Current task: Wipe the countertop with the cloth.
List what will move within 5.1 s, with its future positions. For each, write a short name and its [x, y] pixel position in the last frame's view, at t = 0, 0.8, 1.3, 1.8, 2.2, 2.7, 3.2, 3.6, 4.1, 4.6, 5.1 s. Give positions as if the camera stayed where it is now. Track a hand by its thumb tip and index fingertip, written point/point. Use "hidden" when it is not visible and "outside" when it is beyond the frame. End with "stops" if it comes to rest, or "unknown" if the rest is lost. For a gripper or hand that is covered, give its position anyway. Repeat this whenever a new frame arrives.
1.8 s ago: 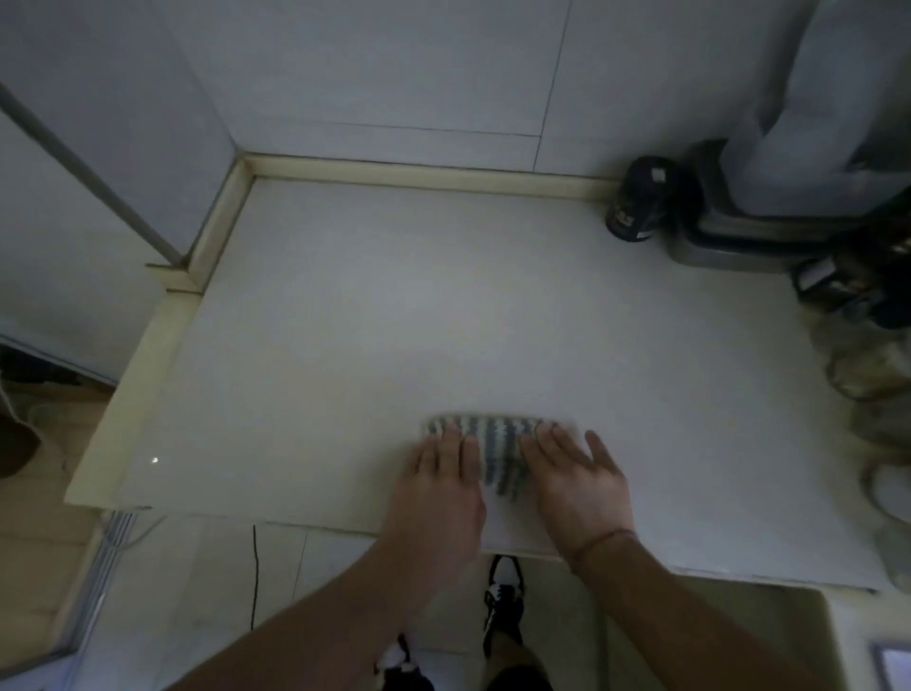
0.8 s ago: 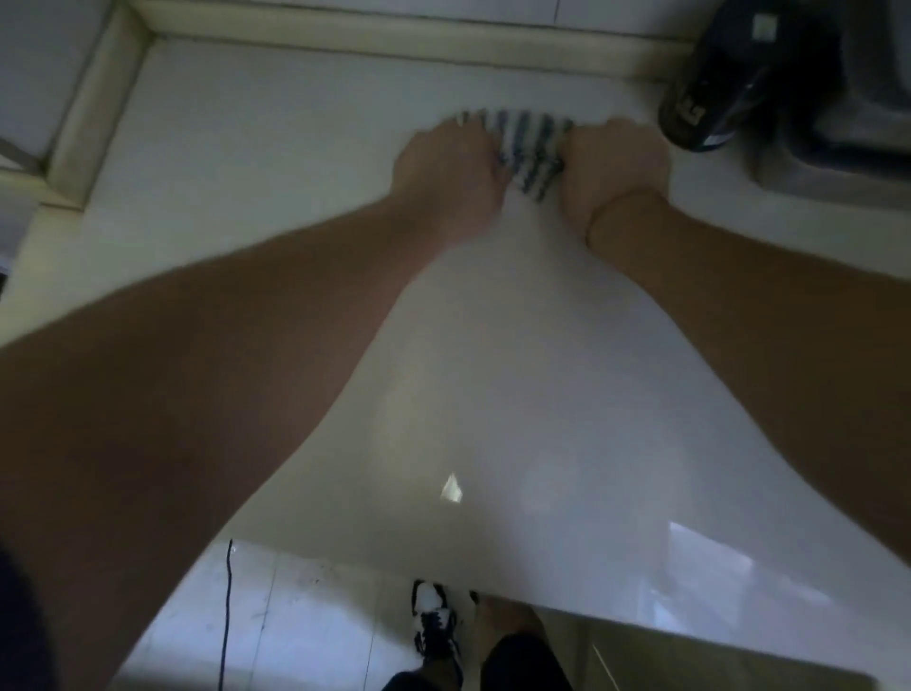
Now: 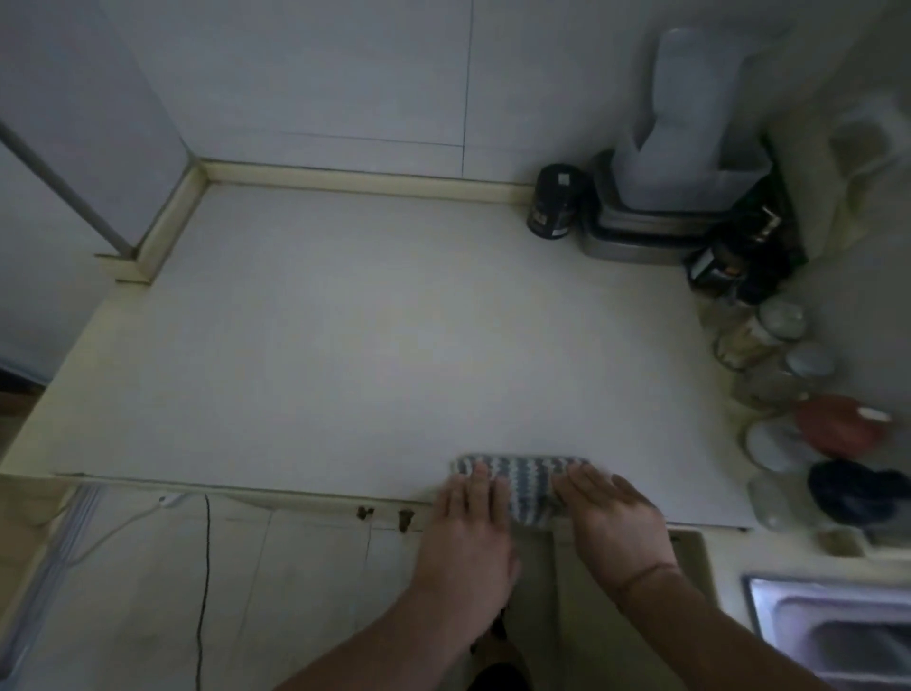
grey and white striped cloth: [527, 484] [561, 265] [603, 453] [657, 452] [651, 282] [645, 318] [697, 487] [668, 493] [424, 443] [138, 423] [76, 437]
left hand: [501, 593]/[480, 518] [546, 270]/[545, 243] [571, 509]/[569, 455] [651, 535]/[626, 453] [637, 288]/[630, 274] [626, 333]/[625, 312] [681, 505]/[688, 456] [623, 555]/[628, 510] [385, 489]/[401, 460] [95, 481]/[115, 440] [40, 477]/[76, 443]
right hand: [580, 517]/[564, 502] [601, 270]/[588, 264] [638, 483]/[629, 473] [689, 485]/[681, 458] [684, 290]/[678, 291] [678, 329]/[672, 335] [713, 541]/[711, 524] [672, 527]/[671, 505] [430, 477]/[440, 459] [128, 454]/[170, 433] [57, 472]/[103, 444]

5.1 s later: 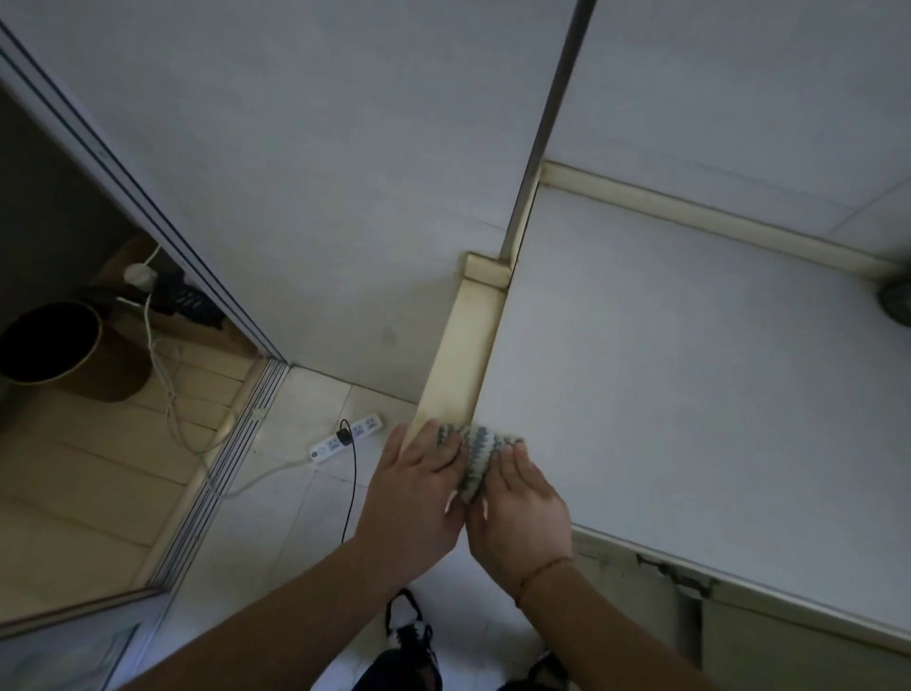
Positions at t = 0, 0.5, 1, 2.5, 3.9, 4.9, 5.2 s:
grey and white striped cloth: [477, 454] [498, 418] [481, 295] [434, 478] [472, 447] [824, 571] outside
left hand: [463, 496]/[466, 458] [481, 399]/[487, 393] [479, 285]/[473, 271] [424, 492]/[431, 493] [449, 441]/[468, 427] [823, 560]/[815, 555] outside
right hand: [478, 493]/[489, 463] [520, 431]/[559, 386] [491, 300]/[502, 304] [433, 508]/[420, 496] [456, 480]/[461, 454] [827, 603]/[835, 577] outside

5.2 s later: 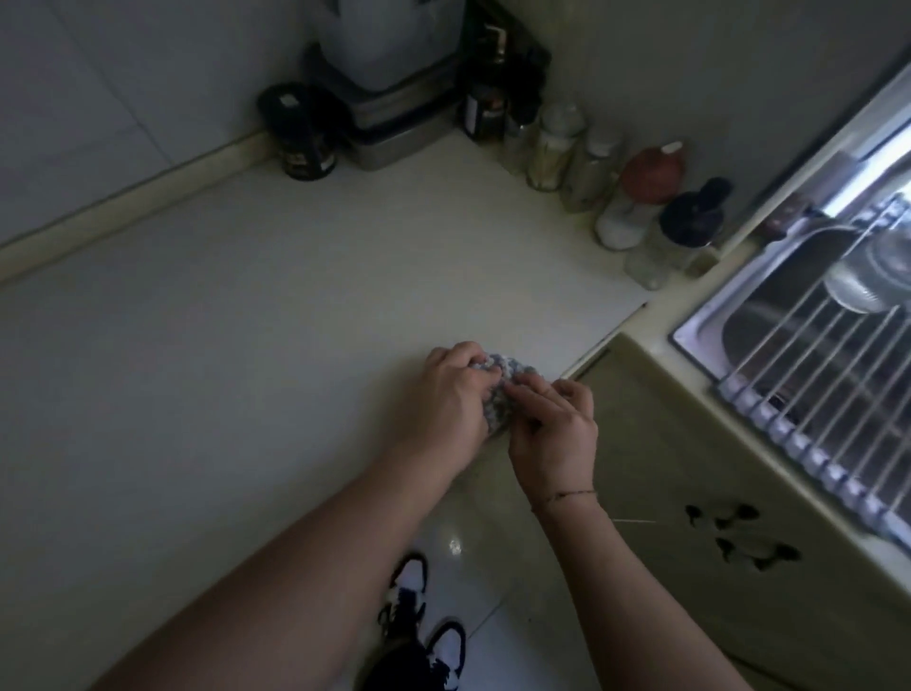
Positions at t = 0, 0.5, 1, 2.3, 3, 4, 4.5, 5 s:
grey and white striped cloth: [500, 388] [620, 300] [647, 306] [712, 304] [595, 274] [598, 245] [635, 246] [643, 261]
clear bottle with black spout lid: [678, 238] [678, 238] [686, 235] [846, 236] [731, 248] [708, 197] stops
jar with red lid: [639, 195] [639, 195] [639, 195] [639, 195] [639, 195] [641, 202] [724, 143] [666, 191]
left hand: [490, 385]/[493, 387] [619, 292]/[614, 306] [654, 306]/[632, 272] [704, 294]/[701, 298] [586, 258]/[598, 242] [586, 249]/[588, 231] [629, 273]/[638, 254] [636, 273]/[653, 277]
right hand: [524, 403]/[509, 384] [633, 320]/[618, 299] [656, 236]/[702, 216] [783, 263]/[836, 224] [682, 272]/[733, 229] [638, 184]/[660, 155] [711, 125]/[740, 68] [672, 178]/[680, 114]

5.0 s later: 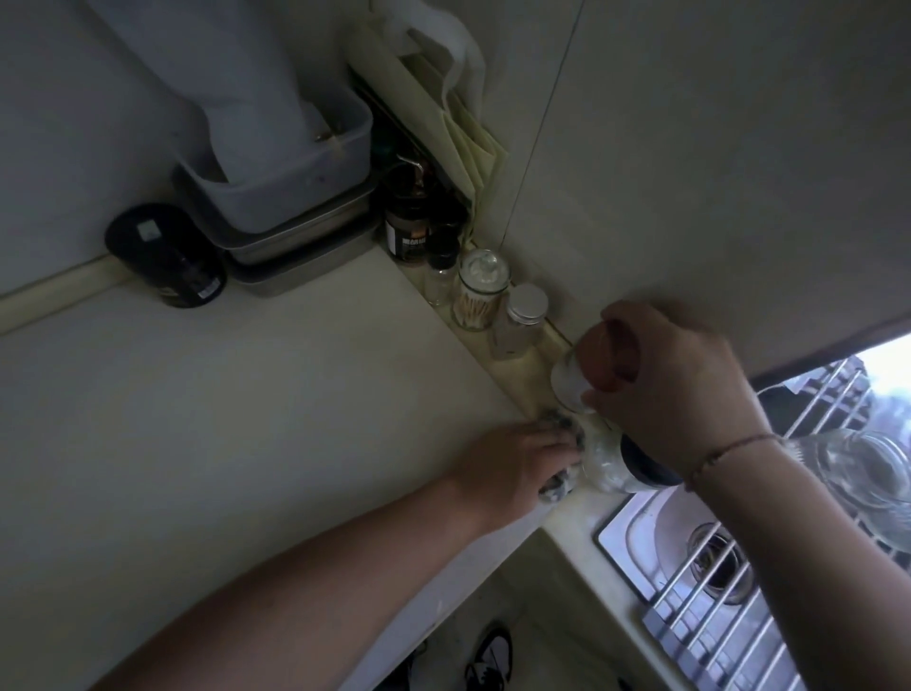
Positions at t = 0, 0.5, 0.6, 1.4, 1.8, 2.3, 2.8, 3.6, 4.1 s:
grey and white striped cloth: [561, 453] [567, 530] [537, 580] [572, 480] [572, 495] [474, 594] outside outside outside
clear bottle with black spout lid: [626, 460] [626, 460] [626, 460] [645, 456] [605, 436] stops
jar with red lid: [592, 366] [546, 366] [546, 364] [542, 354] stops
left hand: [549, 475]/[573, 468] [561, 586]/[568, 586] [537, 679]/[520, 673] [564, 532]/[585, 509] [563, 557]/[576, 532] [467, 661]/[471, 635] outside outside outside
right hand: [588, 387]/[600, 309] [543, 380]/[550, 320] [543, 382]/[549, 322] [619, 491]/[686, 427] [619, 474]/[666, 422] [485, 637]/[476, 593] outside outside outside

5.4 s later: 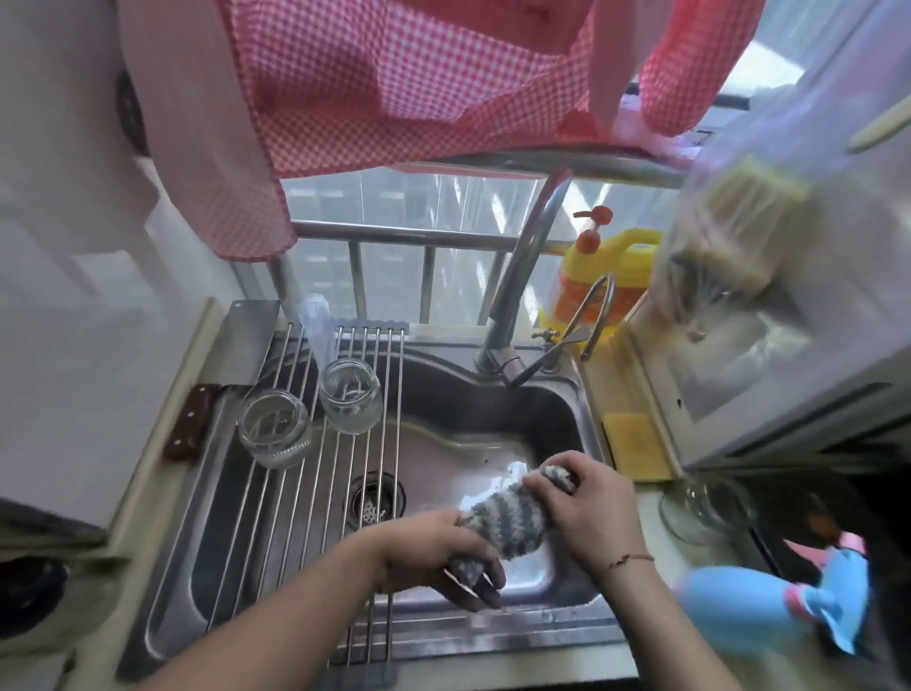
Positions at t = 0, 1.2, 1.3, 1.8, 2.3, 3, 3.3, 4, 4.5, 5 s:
grey and white striped cloth: [507, 523] [498, 482] [492, 468] [504, 474] [496, 457] [482, 475] [579, 602] outside outside outside
left hand: [502, 558]/[503, 563] [474, 489]/[483, 476] [477, 465]/[479, 456] [488, 492]/[500, 503] [483, 448]/[475, 439] [479, 508]/[496, 456] [559, 611]/[571, 605] outside outside outside
right hand: [529, 474]/[542, 479] [482, 515]/[502, 496] [491, 493]/[496, 489] [490, 441]/[485, 422] [493, 462]/[499, 465] [476, 507]/[485, 457] [592, 616]/[608, 618] outside outside outside

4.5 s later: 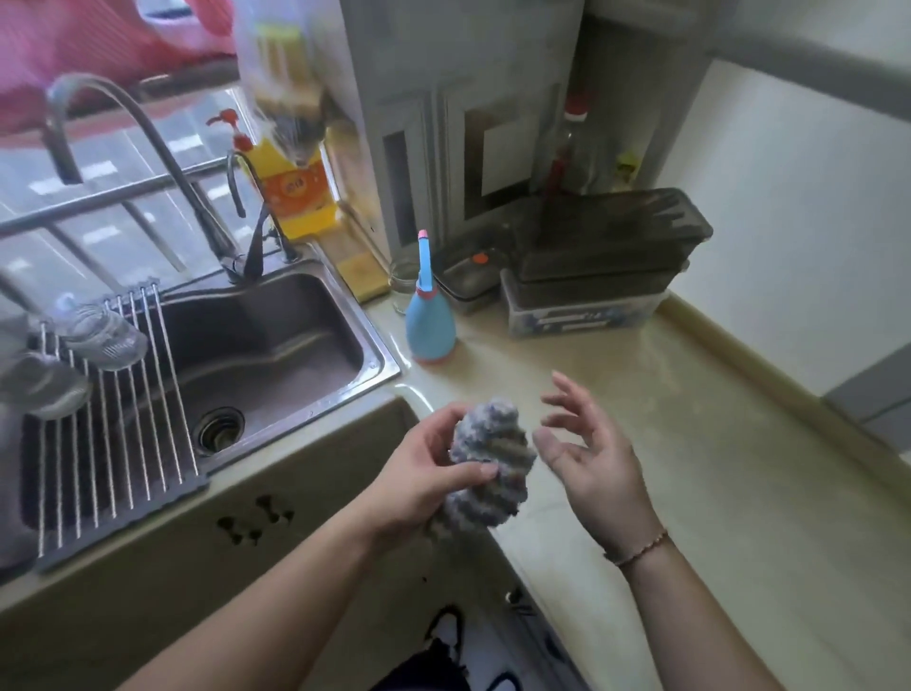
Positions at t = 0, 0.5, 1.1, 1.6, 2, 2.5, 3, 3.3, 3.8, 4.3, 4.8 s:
grey and white striped cloth: [484, 467] [459, 515] [446, 410] [466, 470] [450, 350] [469, 390] [530, 460] [559, 508] [612, 580] outside outside
left hand: [497, 470]/[496, 425] [461, 476]/[473, 444] [412, 423]/[416, 390] [421, 481]/[423, 471] [406, 389]/[413, 377] [417, 448]/[432, 423] [475, 526]/[489, 503] [512, 562]/[531, 526] [565, 655]/[576, 626] outside outside
right hand: [524, 435]/[534, 388] [469, 453]/[482, 455] [484, 382]/[464, 377] [513, 455]/[488, 449] [504, 341]/[488, 337] [560, 395]/[513, 378] [613, 455]/[565, 434] [648, 496]/[595, 467] [718, 572]/[655, 534] [815, 675]/[754, 637] outside

